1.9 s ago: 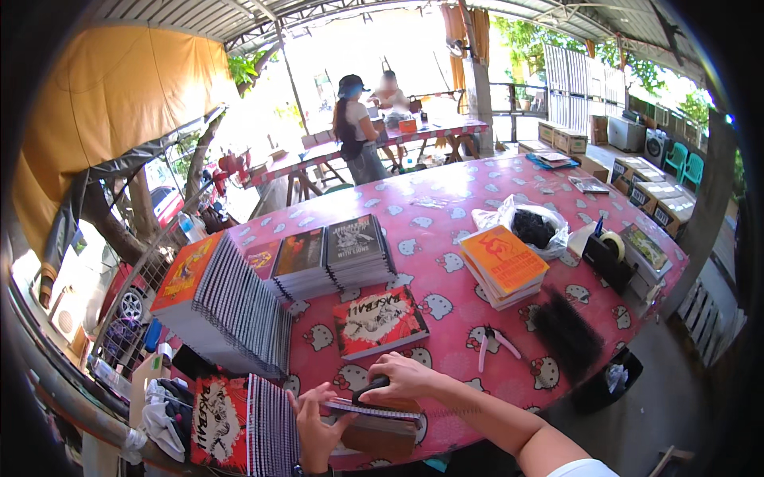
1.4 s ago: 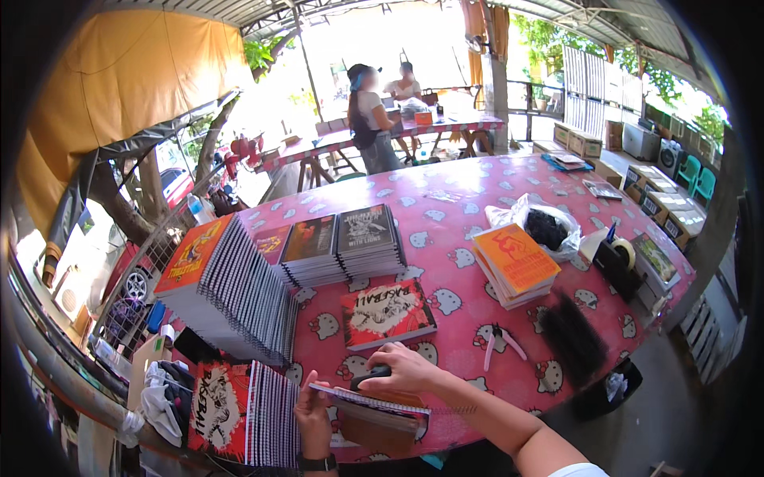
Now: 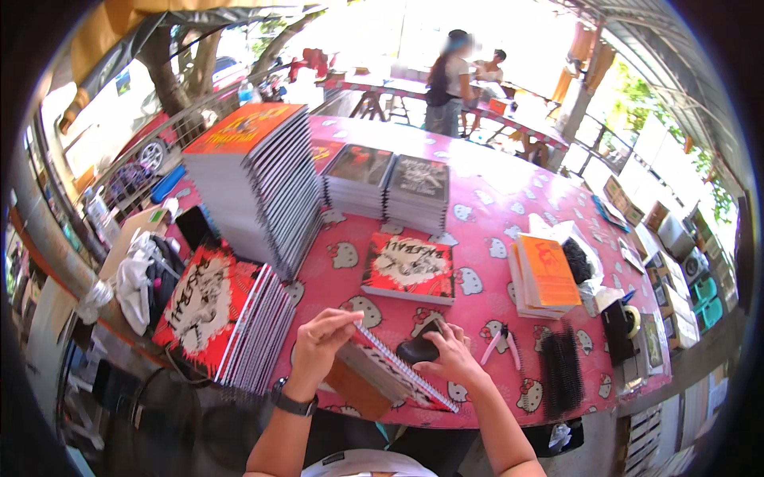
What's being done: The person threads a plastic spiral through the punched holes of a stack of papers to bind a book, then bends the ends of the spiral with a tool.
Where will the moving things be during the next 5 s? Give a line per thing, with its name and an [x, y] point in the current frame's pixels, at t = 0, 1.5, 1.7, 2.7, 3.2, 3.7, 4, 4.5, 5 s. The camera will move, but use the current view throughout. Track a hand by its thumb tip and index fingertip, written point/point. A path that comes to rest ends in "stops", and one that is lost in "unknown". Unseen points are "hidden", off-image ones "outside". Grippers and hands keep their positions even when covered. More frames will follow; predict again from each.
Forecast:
red Baseball book: [394, 367] [171, 331] [199, 315] [210, 311] [214, 306] [205, 309] stops
red Baseball book: [409, 265] [409, 265] [409, 265] [409, 265] [409, 265] [409, 265] [397, 265] [397, 295] [420, 350]
black plastic spiral: [407, 368] [195, 327] [233, 330] [248, 328] [248, 322] [240, 321] stops
left hand: [354, 328]/[359, 311] [193, 221]/[183, 230] [261, 271]/[255, 265] [143, 330]/[153, 315] [157, 325]/[159, 310] [266, 374]/[238, 342] [384, 381]/[402, 359] [351, 313]/[328, 280] [352, 324]/[356, 316]
right hand: [417, 354]/[431, 332] [493, 333]/[495, 319] [474, 338]/[477, 329] [259, 259]/[257, 256] [262, 253]/[265, 257] [446, 268]/[447, 263] [425, 279]/[442, 281] [458, 332]/[473, 327] [447, 385]/[460, 373]

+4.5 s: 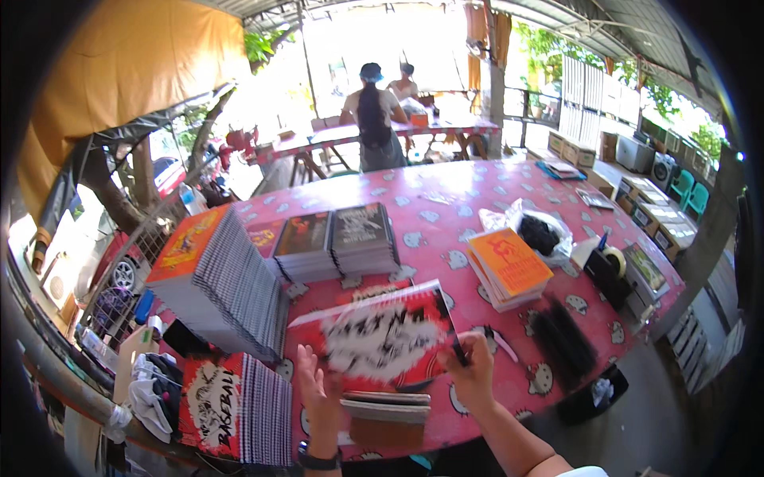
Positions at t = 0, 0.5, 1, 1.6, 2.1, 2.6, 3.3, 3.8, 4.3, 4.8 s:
red Baseball book: [372, 341] [412, 381] [405, 397] [383, 400] [376, 398] stops
black wedge-shaped tool: [417, 371] [417, 371] [417, 371] [417, 371] [417, 371] [417, 371] [417, 371] [417, 371] [417, 371] [454, 380]
black plastic spiral: hidden hidden hidden hidden [503, 386] [474, 399] [466, 404] [464, 401] [470, 407] [466, 413]
left hand: [336, 371]/[307, 348] [338, 380]/[340, 373] [339, 391]/[338, 385] [331, 378]/[336, 366] [462, 418]/[441, 383] [449, 406]/[445, 386] [428, 411]/[434, 405] [436, 411]/[439, 399] [447, 410]/[444, 405] [443, 414]/[442, 406]
right hand: [438, 355]/[451, 345] [451, 403]/[457, 389] [450, 407]/[451, 399] [516, 365]/[525, 354] [498, 394]/[489, 372] [471, 403]/[460, 391] [474, 404]/[444, 399] [459, 409]/[447, 386] [432, 383]/[425, 346] [459, 387]/[448, 372]

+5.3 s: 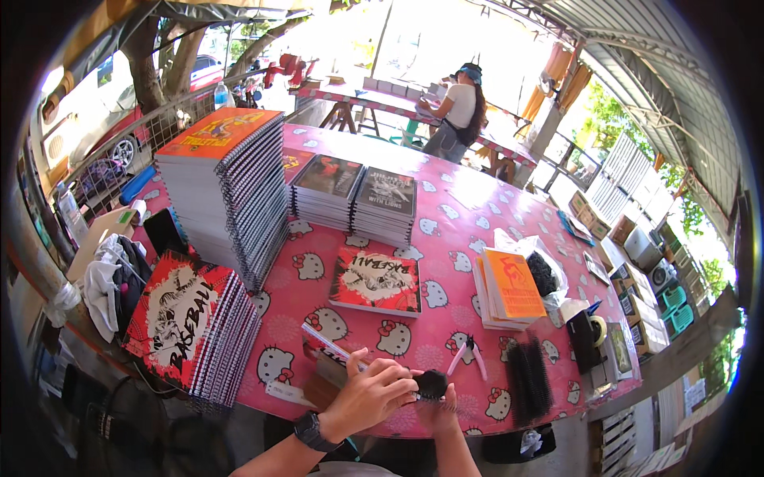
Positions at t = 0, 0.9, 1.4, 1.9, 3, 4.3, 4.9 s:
red Baseball book: [352, 364] [359, 367] [356, 365] [356, 368] [362, 369] [372, 372] [380, 382]
black wedge-shaped tool: [430, 384] [420, 374] [410, 370] [406, 362] [369, 344] [368, 337] [363, 338]
black plastic spiral: [437, 405] [423, 403] [422, 405] [415, 399] [401, 391] [380, 373] [402, 384]
left hand: [416, 396]/[412, 388] [400, 396]/[388, 378] [379, 389]/[374, 355] [377, 388]/[363, 341] [317, 334]/[315, 313] [317, 336]/[322, 319] [383, 380]/[383, 365]
right hand: [454, 385]/[420, 371] [418, 386]/[414, 367] [411, 381]/[403, 366] [412, 371]/[392, 355] [366, 353]/[363, 336] [360, 348]/[372, 320] [384, 385]/[397, 371]

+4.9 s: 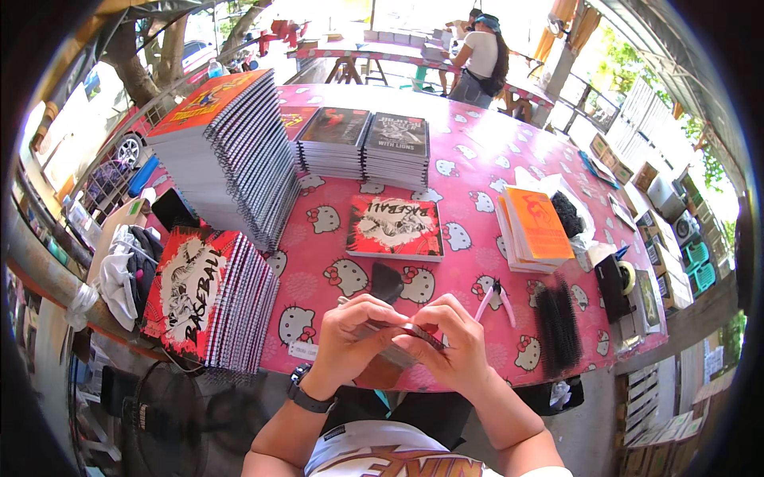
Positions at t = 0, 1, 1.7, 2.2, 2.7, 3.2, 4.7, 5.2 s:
red Baseball book: [400, 334] [181, 291] [193, 295] [186, 287] stops
red Baseball book: [395, 225] [395, 225] [394, 228] [424, 237] [403, 333] [393, 346] [367, 321] [362, 321]
black plastic spiral: [420, 335] [136, 295] hidden hidden hidden hidden hidden hidden
black plastic spiral: hidden hidden hidden hidden hidden hidden [558, 317] [460, 346]
left hand: [401, 332]/[400, 316] [128, 327]/[121, 319] [139, 321]/[138, 306] [327, 389]/[305, 327] [324, 328]/[326, 318] [316, 335]/[315, 328] [413, 360]/[372, 292] [428, 349]/[426, 327]
right hand: [400, 337]/[414, 321] [465, 260]/[463, 245] [443, 245]/[447, 243] [473, 271]/[482, 269] [446, 351]/[456, 343] [437, 352]/[444, 344] [553, 320]/[555, 317] [448, 351]/[444, 333]

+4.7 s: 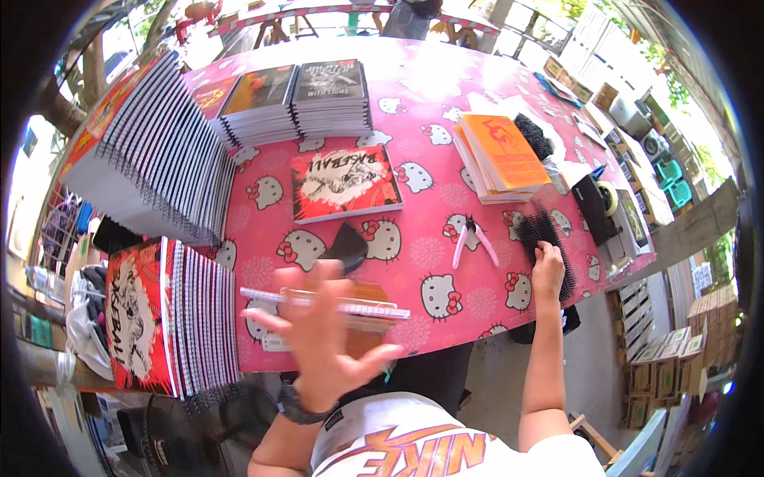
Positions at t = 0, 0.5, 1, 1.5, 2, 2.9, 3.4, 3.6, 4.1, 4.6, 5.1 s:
black wedge-shaped tool: [345, 248] [345, 248] [345, 248] [345, 248] [345, 248] [405, 290] [412, 292] [408, 300] [403, 291] [399, 284] [394, 292]
black plastic spiral: [543, 244] [442, 305] [436, 309] [434, 320] [438, 323] [442, 333] [440, 329] [438, 334] [432, 322] [427, 330] [421, 333]
left hand: [390, 338]/[321, 271] [406, 316]/[398, 291] [392, 321]/[392, 315] [390, 321]/[393, 315] [401, 328]/[404, 317] [396, 328]/[397, 308] [396, 330]/[392, 318] [392, 330]/[385, 317] [373, 326]/[364, 319] stops
right hand: [538, 249]/[540, 245] [430, 313]/[421, 295] [426, 316]/[414, 305] [435, 322]/[415, 314] [412, 299]/[397, 275] [394, 316]/[406, 278] [428, 311]/[406, 282] [438, 314]/[405, 293] [412, 312]/[396, 291] [408, 300]/[396, 282] [425, 296]/[389, 285]

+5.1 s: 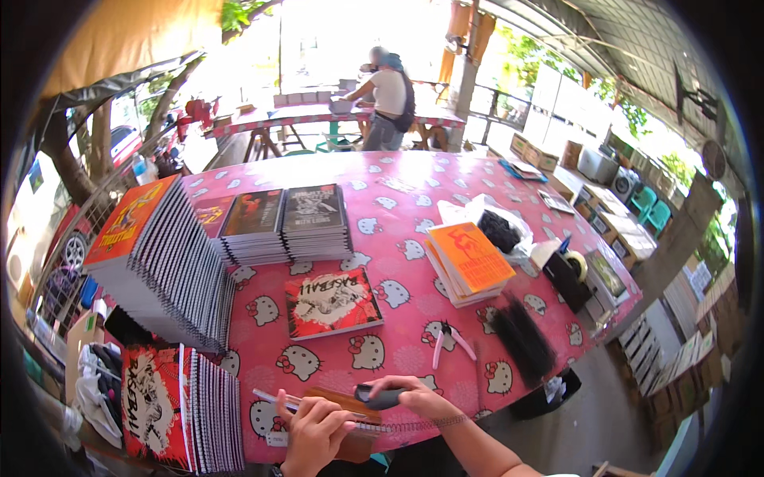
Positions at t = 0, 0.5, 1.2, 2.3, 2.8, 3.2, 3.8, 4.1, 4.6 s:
red Baseball book: [320, 414] [324, 420] [313, 418] [317, 417] [319, 417] [334, 413] [346, 419] [346, 427] [262, 432]
black wedge-shaped tool: [378, 395] [363, 404] [340, 404] [312, 403] [297, 404] [298, 392] [343, 368] stops
black plastic spiral: [406, 426] [385, 429] [383, 431] [368, 425] [359, 423] [348, 418] [348, 406] [351, 418] [262, 419]
left hand: [360, 426]/[353, 417] [336, 423]/[320, 404] [309, 420]/[293, 401] [261, 402]/[245, 382] [258, 398]/[252, 383] [270, 396]/[264, 379] [340, 411]/[336, 398] [346, 423]/[339, 414] [181, 448]/[182, 432]
right hand: [405, 396]/[376, 390] [376, 413]/[358, 403] [348, 424]/[333, 402] [312, 404]/[304, 388] [304, 404]/[291, 394] [303, 390]/[294, 380] [346, 421]/[346, 398] [345, 425]/[348, 411] [423, 374]/[420, 332]

